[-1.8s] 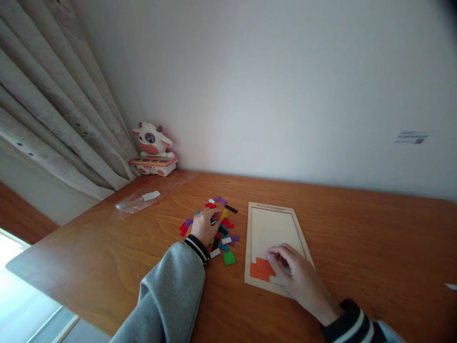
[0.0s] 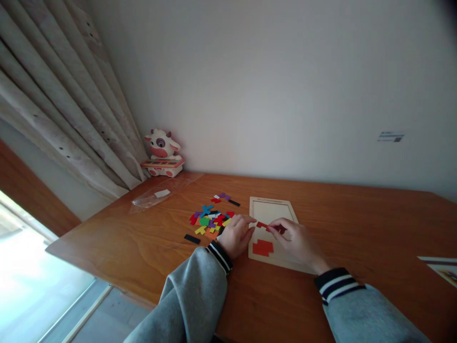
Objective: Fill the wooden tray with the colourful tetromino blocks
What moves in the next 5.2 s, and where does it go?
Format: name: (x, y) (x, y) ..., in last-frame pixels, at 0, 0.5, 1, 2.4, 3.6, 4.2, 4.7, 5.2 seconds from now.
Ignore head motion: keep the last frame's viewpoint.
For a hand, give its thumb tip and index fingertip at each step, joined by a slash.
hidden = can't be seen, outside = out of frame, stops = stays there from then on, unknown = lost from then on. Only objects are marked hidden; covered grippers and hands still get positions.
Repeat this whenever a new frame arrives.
orange U-shaped block: (263, 226) (288, 222) (286, 227) (297, 251) (300, 257) stops
orange U-shaped block: (211, 234) (211, 234) (211, 234) (211, 234) (220, 242) (277, 228) (295, 228) (286, 229)
left hand: (254, 229)/(257, 224) (267, 246)/(274, 242) (264, 244)/(269, 242) (211, 238)/(217, 231) (218, 245)/(221, 232) (274, 228)/(270, 228) (281, 234)/(276, 219) (281, 234)/(282, 225)
right hand: (270, 229)/(269, 230) (288, 227)/(287, 216) (284, 229)/(284, 221) (293, 248)/(296, 251) (296, 236)/(294, 237) (285, 238)/(280, 236) (295, 228)/(291, 229) (289, 235)/(289, 234)

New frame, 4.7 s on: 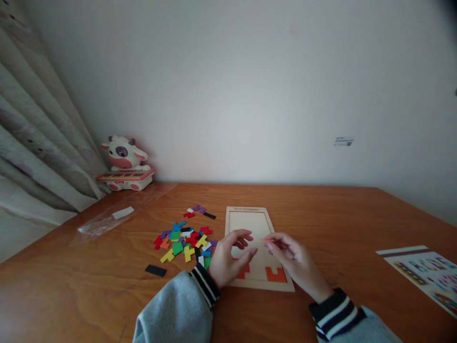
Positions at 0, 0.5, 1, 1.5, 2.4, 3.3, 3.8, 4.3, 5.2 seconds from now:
orange U-shaped block: (270, 242) (261, 244) (264, 252) (265, 260) (268, 268) stops
left hand: (256, 252)/(251, 234) (256, 252)/(257, 240) (255, 260)/(261, 246) (258, 271)/(267, 259) (237, 257)/(243, 251) (227, 247)/(233, 243) (207, 242)/(208, 237) (216, 241)/(219, 239) (209, 237)/(211, 233)
right hand: (270, 244)/(267, 243) (264, 251)/(264, 249) (270, 251)/(268, 251) (270, 257)/(269, 257) (265, 258)/(271, 259) (266, 256)/(270, 260) (267, 253)/(269, 259) stops

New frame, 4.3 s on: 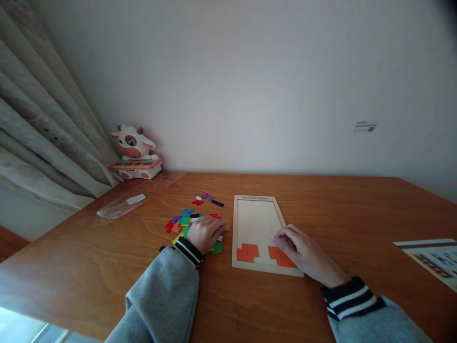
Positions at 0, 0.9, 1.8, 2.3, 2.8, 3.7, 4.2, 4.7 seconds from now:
green square block: (217, 248) (217, 248) (217, 248) (217, 248) (213, 254) (235, 238) (247, 229) (264, 245)
small white rectangular block: (217, 233) (217, 233) (217, 233) (218, 238) (220, 237) (223, 242) stops
left hand: (224, 226)/(227, 225) (218, 223)/(219, 219) (226, 251)/(228, 230) (221, 252)/(224, 240) (219, 243)/(223, 237) (214, 248)/(225, 241) (244, 225)/(245, 223) (248, 230)/(251, 229)
right hand: (276, 238)/(277, 244) (276, 239)/(276, 243) (276, 240)/(277, 244) (279, 241)/(278, 242) (281, 241)/(281, 241) (282, 240)/(281, 246) (251, 232)/(248, 227) (262, 239)/(264, 245)

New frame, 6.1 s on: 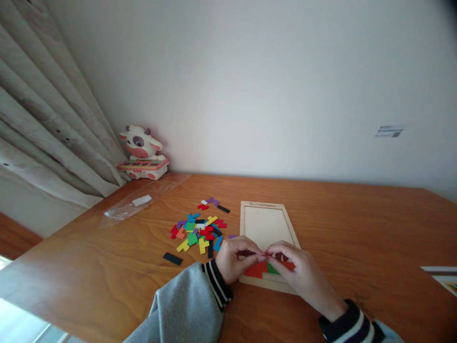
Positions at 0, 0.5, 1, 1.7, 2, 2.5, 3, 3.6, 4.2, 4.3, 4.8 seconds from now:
small white rectangular block: (264, 254) (268, 275) stops
small white rectangular block: (201, 226) (201, 226) (201, 226) (201, 226) (202, 226) (204, 226) (229, 238) (272, 260) (281, 276) stops
left hand: (265, 258)/(264, 256) (262, 261)/(265, 261) (252, 254)/(257, 253) (190, 227)/(195, 222) (204, 229)/(209, 227) (205, 226)/(206, 224) (208, 227)/(210, 223) (271, 263)/(265, 259) (274, 285)/(281, 269) stops
right hand: (267, 258)/(266, 258) (269, 272)/(271, 278) (276, 250)/(274, 253) (279, 249)/(276, 248) (278, 250)/(275, 247) (280, 247)/(277, 245) (280, 246)/(277, 244) (273, 261)/(271, 261) (280, 273)/(286, 277) (279, 274)/(286, 277) (279, 272)/(283, 272)

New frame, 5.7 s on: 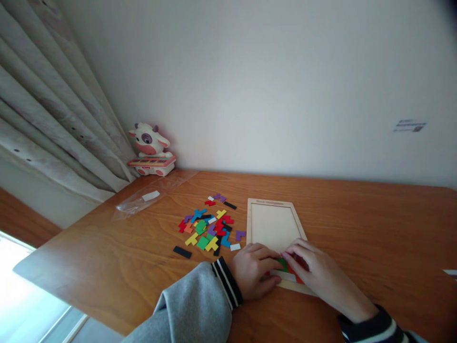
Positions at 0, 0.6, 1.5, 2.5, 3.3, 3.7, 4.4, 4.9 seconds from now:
orange U-shaped block: (189, 228) (187, 226) (184, 224) (269, 242) (279, 244) stops
left hand: (281, 282)/(285, 271) (201, 226)/(203, 222) (185, 227)/(189, 219) (259, 244)/(272, 248) (268, 246)/(276, 241) (266, 249)/(277, 245) (271, 257)/(281, 252) (224, 219)/(227, 217)
right hand: (284, 255)/(284, 262) (287, 250)/(285, 252) (290, 245)/(287, 245) (286, 244)/(280, 238) (285, 242)/(280, 242) (286, 244)/(281, 243) (281, 241)/(281, 245) (282, 243)/(281, 244)

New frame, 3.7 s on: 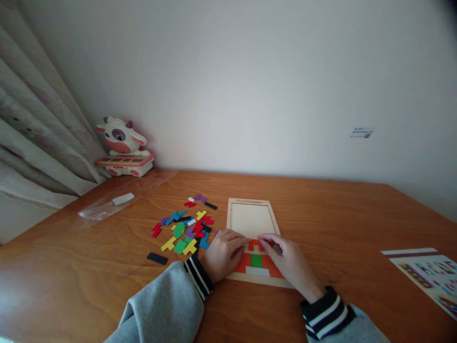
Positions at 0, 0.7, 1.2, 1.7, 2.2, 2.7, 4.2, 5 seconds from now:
small white rectangular block: (191, 222) (191, 222) hidden hidden hidden (248, 248) (254, 247) hidden
left hand: (244, 248)/(254, 244) (248, 256)/(257, 250) (203, 222)/(206, 219) (194, 222)/(196, 220) (196, 222)/(200, 218) (248, 254)/(244, 247) (208, 223)/(212, 222) (242, 257)/(258, 243)
right hand: (262, 241)/(257, 241) (258, 239)/(258, 243) (259, 241)/(258, 242) (262, 239)/(260, 241) (271, 235)/(269, 238) (252, 260)/(248, 244) (257, 248)/(251, 241) (263, 242)/(255, 236)

